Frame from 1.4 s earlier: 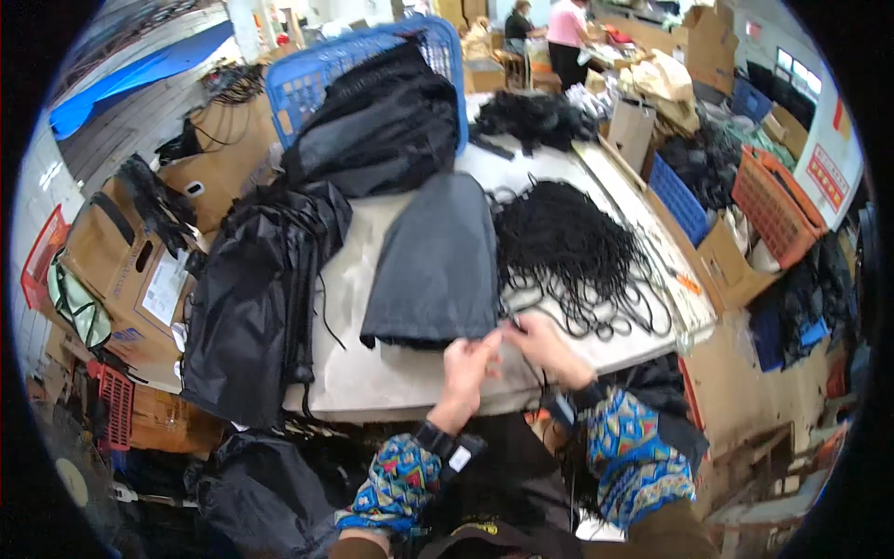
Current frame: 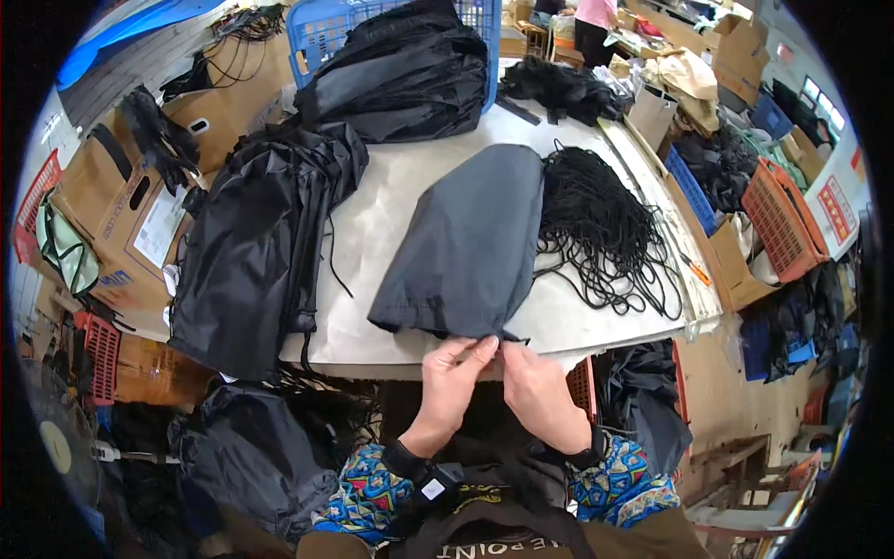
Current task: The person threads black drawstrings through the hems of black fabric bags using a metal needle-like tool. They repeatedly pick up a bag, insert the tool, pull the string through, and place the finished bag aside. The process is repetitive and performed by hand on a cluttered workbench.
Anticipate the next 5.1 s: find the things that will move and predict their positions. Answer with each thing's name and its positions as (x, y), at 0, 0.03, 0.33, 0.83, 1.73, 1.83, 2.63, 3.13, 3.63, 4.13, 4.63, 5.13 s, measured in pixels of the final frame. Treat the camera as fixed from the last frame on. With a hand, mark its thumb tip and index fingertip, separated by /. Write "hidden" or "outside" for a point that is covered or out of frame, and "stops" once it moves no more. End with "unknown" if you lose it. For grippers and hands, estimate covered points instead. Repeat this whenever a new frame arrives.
dark gray-black fabric bag: (465, 247) (464, 246) (445, 224) (415, 227) (531, 235) (556, 238) (476, 269) (466, 291) (386, 314) (410, 321) (440, 182) (473, 263)
metal threading tool: hidden hidden (510, 339) (520, 353) (432, 156) hidden hidden hidden hidden (607, 236) (577, 278) (530, 337)
black drawstring: (517, 338) (514, 339) (507, 349) (520, 356) (525, 378) (515, 356) (452, 226) (444, 288) (425, 229) (449, 254) (322, 307) (362, 359)
left hand: (488, 342)/(494, 338) (490, 345)/(494, 340) (457, 321)/(460, 340) (416, 310)/(434, 328) (516, 340)/(507, 338) (525, 350)/(517, 340) (351, 307)/(358, 310) (345, 318)/(353, 319) (224, 313)/(218, 287) (290, 252)/(275, 270) (366, 277)/(367, 288) (394, 298)/(405, 311)
right hand: (507, 364)/(504, 349) (505, 364)/(502, 348) (563, 365)/(557, 351) (569, 378)/(565, 365) (551, 367)/(544, 361) (591, 284)/(582, 256) (857, 284)/(859, 266) (806, 320)/(806, 303) (562, 263)/(557, 262) (632, 243)/(634, 243) (666, 271)/(659, 256) (555, 354)/(547, 335)

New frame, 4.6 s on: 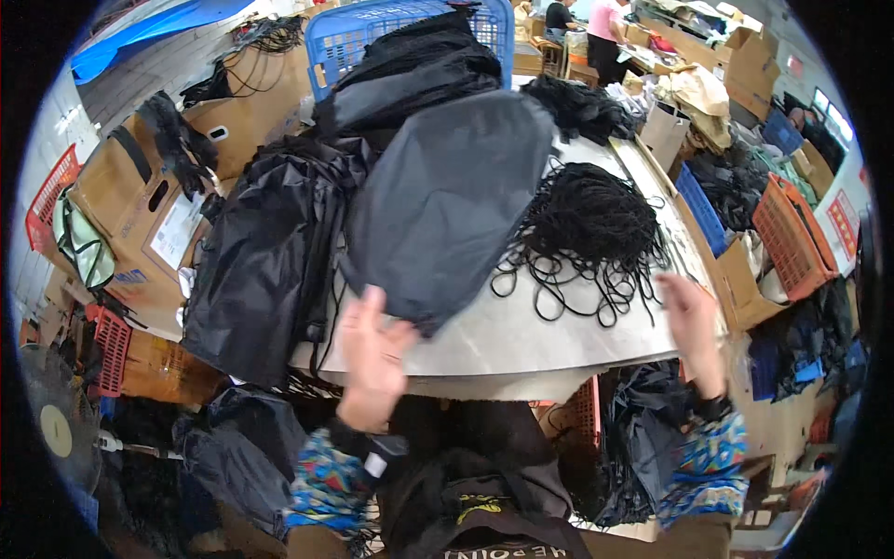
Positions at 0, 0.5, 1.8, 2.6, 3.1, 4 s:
dark gray-black fabric bag: (444, 207) (475, 283) (476, 243) (417, 215) (430, 259) (430, 259)
metal threading tool: (581, 298) (532, 354) (585, 234) (623, 198) (543, 210) (528, 171)
black drawstring: (332, 319) (369, 370) (568, 272) (487, 265) (494, 253) (546, 237)
left hand: (375, 293)/(376, 303) (402, 313)/(413, 325) (546, 286)/(540, 254) (454, 277)/(457, 268) (436, 237)/(439, 231) (527, 258)/(519, 237)
right hand: (667, 292)/(660, 276) (555, 372)/(548, 352) (598, 241)/(595, 231) (649, 223)/(647, 217) (567, 229)/(566, 222) (567, 199)/(566, 193)

